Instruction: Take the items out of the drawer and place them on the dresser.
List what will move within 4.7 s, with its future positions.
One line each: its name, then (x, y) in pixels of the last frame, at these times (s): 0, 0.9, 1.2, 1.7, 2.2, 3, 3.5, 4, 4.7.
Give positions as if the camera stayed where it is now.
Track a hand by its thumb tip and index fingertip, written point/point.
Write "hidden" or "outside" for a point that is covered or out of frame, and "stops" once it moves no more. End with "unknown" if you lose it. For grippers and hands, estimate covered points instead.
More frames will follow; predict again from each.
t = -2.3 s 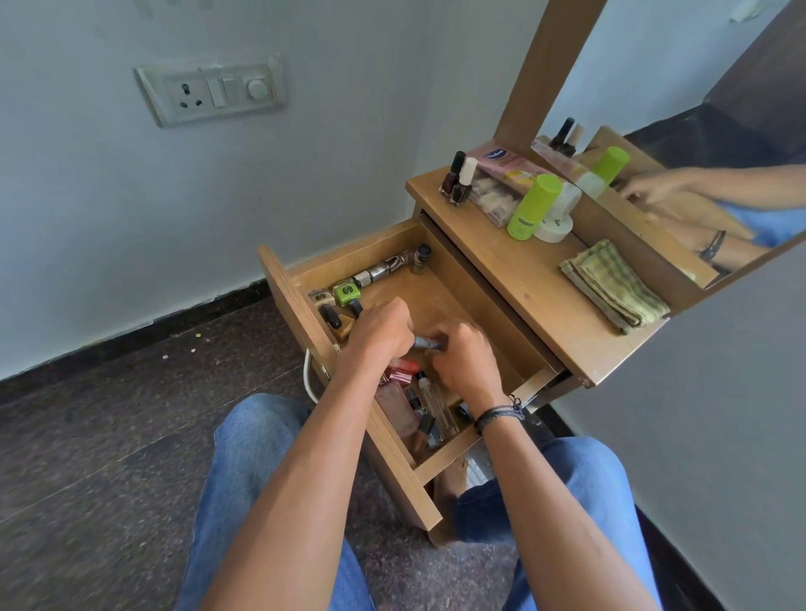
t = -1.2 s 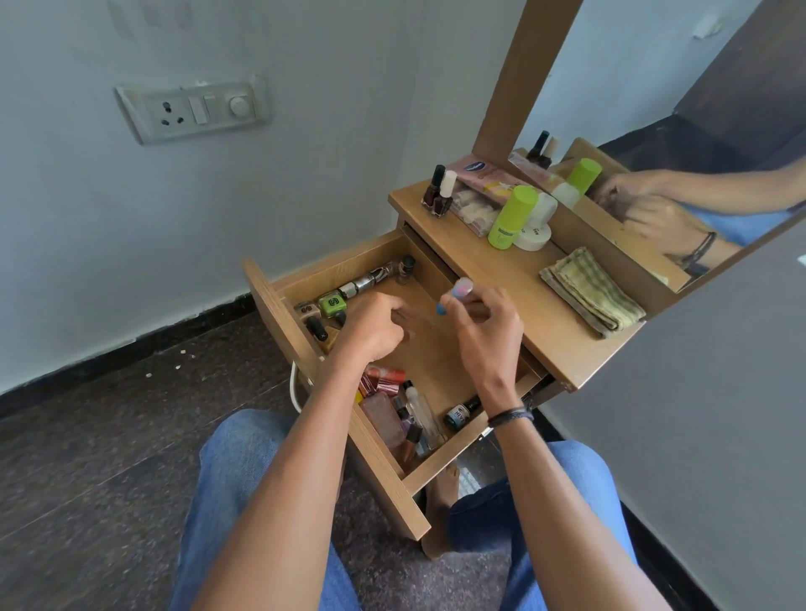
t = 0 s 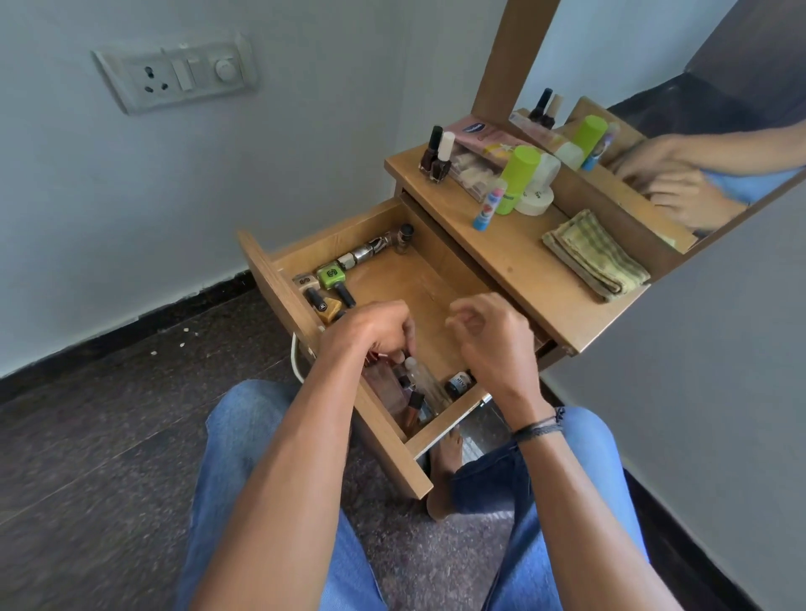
clear perfume bottle with pink cap: (428, 384) (426, 366) (426, 369) (420, 365) (429, 343) (522, 218) (511, 212) stops
red lip balm tube: (384, 345) (384, 345) (384, 345) (384, 345) (384, 345) (400, 312) (408, 294) (450, 199) (489, 192)
left hand: (397, 353)/(411, 354) (388, 359)/(410, 345) (394, 358)/(412, 332) (416, 352)/(436, 327) (406, 282)/(422, 290) (388, 342)/(408, 332) (401, 301)/(419, 293) (433, 198)/(446, 171) (473, 202)/(486, 165)
right hand: (453, 321)/(452, 306) (409, 365)/(427, 348) (408, 372)/(423, 355) (411, 372)/(418, 349) (419, 354)/(427, 330) (511, 227)/(545, 201) (496, 232)/(530, 201) (493, 236)/(528, 208) (494, 236)/(523, 207)

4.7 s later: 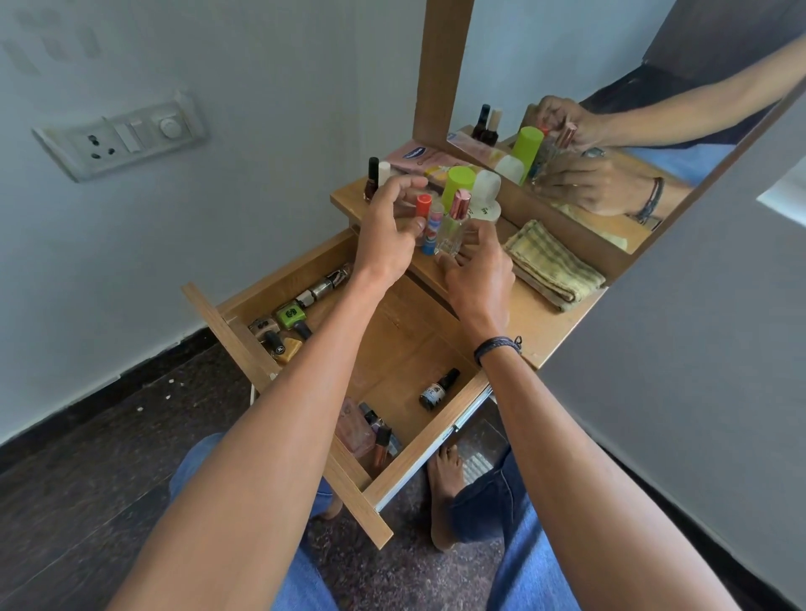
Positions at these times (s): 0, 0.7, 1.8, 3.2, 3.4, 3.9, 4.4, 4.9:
clear perfume bottle with pink cap: (452, 227) (452, 227) (453, 225) (422, 228) stops
black-capped nail polish with white label: (438, 391) (438, 391) (438, 391) hidden hidden (384, 222) (392, 213) (399, 205)
left hand: (416, 223)/(422, 186) (412, 221)/(408, 194) (413, 216)/(427, 163) (355, 394)/(354, 368) (350, 393)/(351, 371) (365, 389)/(353, 361) (366, 388)/(352, 363) (371, 383)/(355, 358)
right hand: (442, 254)/(467, 222) (441, 254)/(467, 220) (440, 253)/(470, 220) (416, 378)/(428, 372) (431, 373)/(421, 359) (385, 233)/(376, 204) (394, 214)/(388, 204) (375, 258)/(377, 258)

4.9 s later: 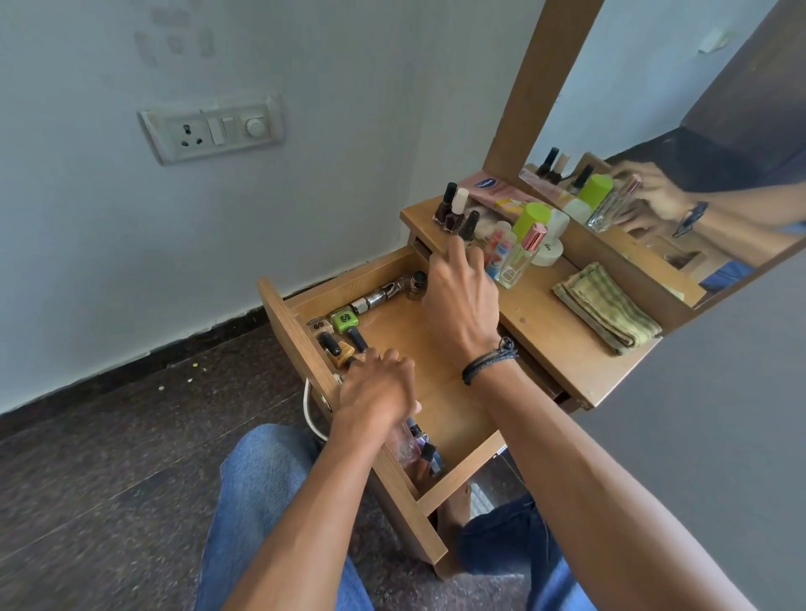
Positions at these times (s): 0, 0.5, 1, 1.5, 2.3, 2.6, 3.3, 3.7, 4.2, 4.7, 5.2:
small blue spray bottle: (419, 437) (419, 437) (421, 432) (423, 427) (533, 273) (526, 267) (518, 258) stops
pink perfume bottle: (403, 445) (403, 445) (403, 445) (403, 445) (403, 445) (403, 445) (403, 445) (403, 445) (404, 446) (411, 434) (420, 388)
brown nail polish with black cap: (423, 465) (423, 465) (423, 465) (423, 465) (423, 465) (423, 465) (423, 465) (423, 465) (437, 443) (451, 421) (465, 400)
left hand: (420, 397)/(405, 370) (412, 392)/(403, 368) (392, 394)/(398, 383) (389, 386)/(401, 389) (421, 404)/(404, 395) (420, 402)/(402, 391) (418, 405)/(401, 393) (393, 403)/(403, 405) (397, 418)/(398, 427) (422, 427)/(427, 412) (422, 390)/(429, 368)
right hand: (448, 278)/(447, 278) (429, 280)/(448, 262) (397, 434)/(414, 417) (422, 439)/(418, 413) (514, 284)/(541, 262) (507, 282)/(533, 259) (504, 288)/(534, 272) (418, 430)/(433, 423) (433, 458)/(448, 459) (441, 455)/(443, 451) (457, 406)/(461, 394)

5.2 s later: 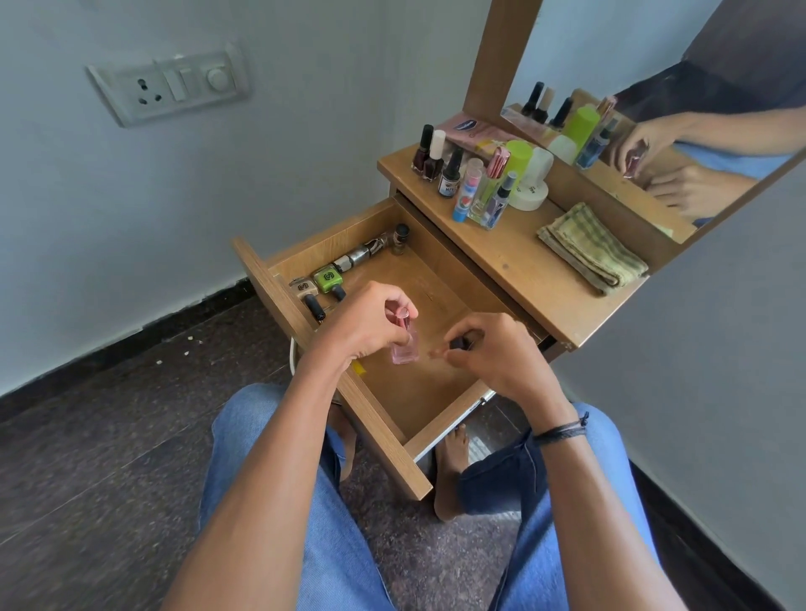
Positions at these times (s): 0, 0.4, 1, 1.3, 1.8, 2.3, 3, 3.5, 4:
pink perfume bottle: (403, 339) (403, 338) (412, 290) (464, 215) (486, 201) (495, 207) stops
brown nail polish with black cap: (450, 348) (508, 260) (505, 222) (502, 219) (506, 216) (511, 216) stops
yellow lip balm tube: (356, 367) (356, 367) (356, 367) (356, 367) (356, 367) (356, 367) (356, 367) (401, 357) (448, 348)
left hand: (406, 342)/(413, 320) (410, 359)/(418, 331) (422, 301)/(413, 287) (478, 226)/(467, 217) (500, 216)/(485, 207) (497, 229)/(478, 192) (352, 310)/(360, 297) (344, 328)/(356, 332) (347, 342)/(350, 335)
right hand: (442, 354)/(446, 343) (494, 261)/(509, 253) (492, 233)/(501, 233) (491, 234)/(497, 233) (500, 232)/(499, 227) (506, 235)/(510, 220) (386, 357)/(384, 339) (359, 365)/(364, 363) (433, 345)/(444, 341)

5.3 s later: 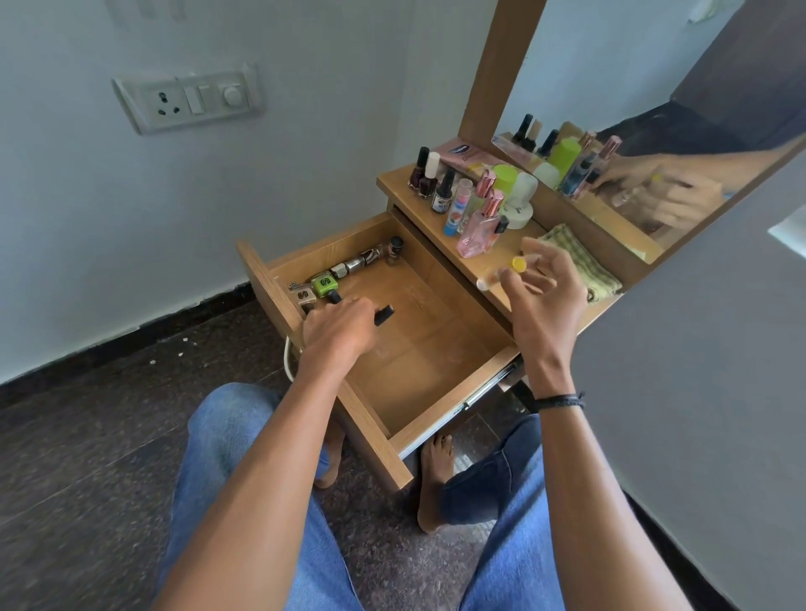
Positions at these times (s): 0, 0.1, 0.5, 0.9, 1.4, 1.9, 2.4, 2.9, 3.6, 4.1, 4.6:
yellow lip balm tube: (502, 273) (510, 255) (508, 246) (535, 259) (517, 247) (522, 247) (513, 246) stops
mustard nail polish with black cap: (377, 319) (377, 303) (399, 271) (413, 274) (459, 266) (488, 257) (488, 250) stops
green nail polish with black cap: (325, 285) (325, 285) (325, 285) (325, 285) (325, 285) (325, 285) (325, 285) (325, 285) (325, 285) (325, 285) (367, 307)
beige nail polish with black cap: (304, 296) (304, 296) (304, 296) (304, 296) (304, 296) (304, 296) (304, 296) (304, 296) (326, 319) (342, 335) (340, 340)
left hand: (378, 329)/(373, 311) (380, 312)/(377, 294) (406, 272)/(393, 263) (424, 274)/(406, 269) (469, 268)/(454, 263) (502, 263)/(480, 247) (487, 269)/(478, 247) (474, 270)/(466, 267) (352, 321)/(328, 273) (363, 342)/(354, 293) (332, 317)/(331, 303)
right hand: (506, 269)/(521, 244) (514, 251)/(532, 224) (502, 254)/(516, 236) (519, 259)/(543, 242) (512, 250)/(521, 232) (519, 250)/(523, 236) (515, 242)/(520, 235) (526, 262)/(532, 239) (398, 339)/(399, 325) (392, 346)/(397, 327) (391, 321)/(384, 312)

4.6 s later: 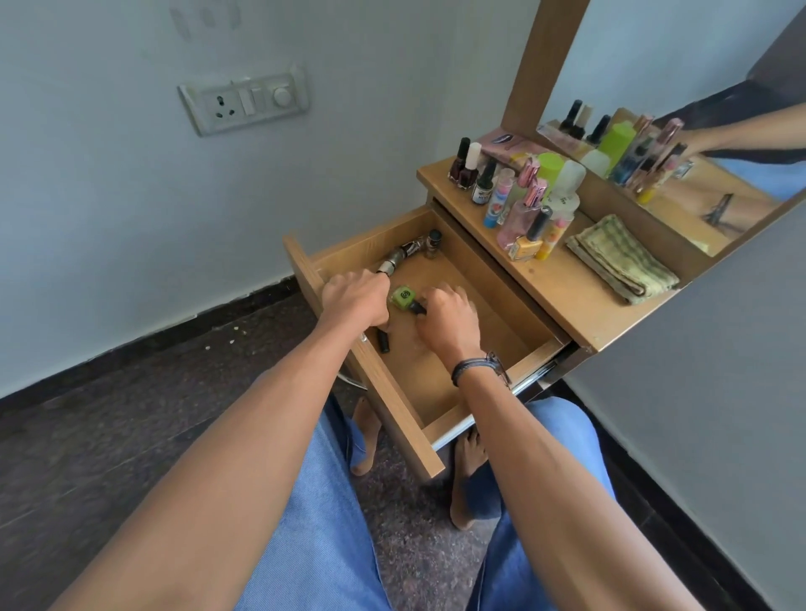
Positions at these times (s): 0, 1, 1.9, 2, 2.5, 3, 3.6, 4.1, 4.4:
green nail polish with black cap: (405, 299) (577, 262) (576, 244) stops
beige nail polish with black cap: (379, 330) (452, 277) (556, 269) (557, 269) (551, 261) stops
small glass bottle with round black cap: (432, 242) (432, 242) (432, 242) (432, 242) (432, 242) (432, 242) (432, 242) (429, 247) (434, 263)
left hand: (372, 308)/(371, 294) (457, 264)/(445, 276) (556, 258)/(542, 272) (558, 261)/(546, 275) (550, 266)/(539, 270) (428, 284)/(415, 260) (373, 269)/(387, 249) (394, 267)/(400, 250) (393, 270)/(399, 255)
right hand: (429, 313)/(422, 304) (584, 242)/(595, 224) (565, 275)/(575, 270) (571, 278)/(576, 270) (566, 276)/(568, 262) (554, 289)/(541, 282) (434, 266)/(439, 227) (430, 254)/(427, 241) (431, 265)/(429, 250)

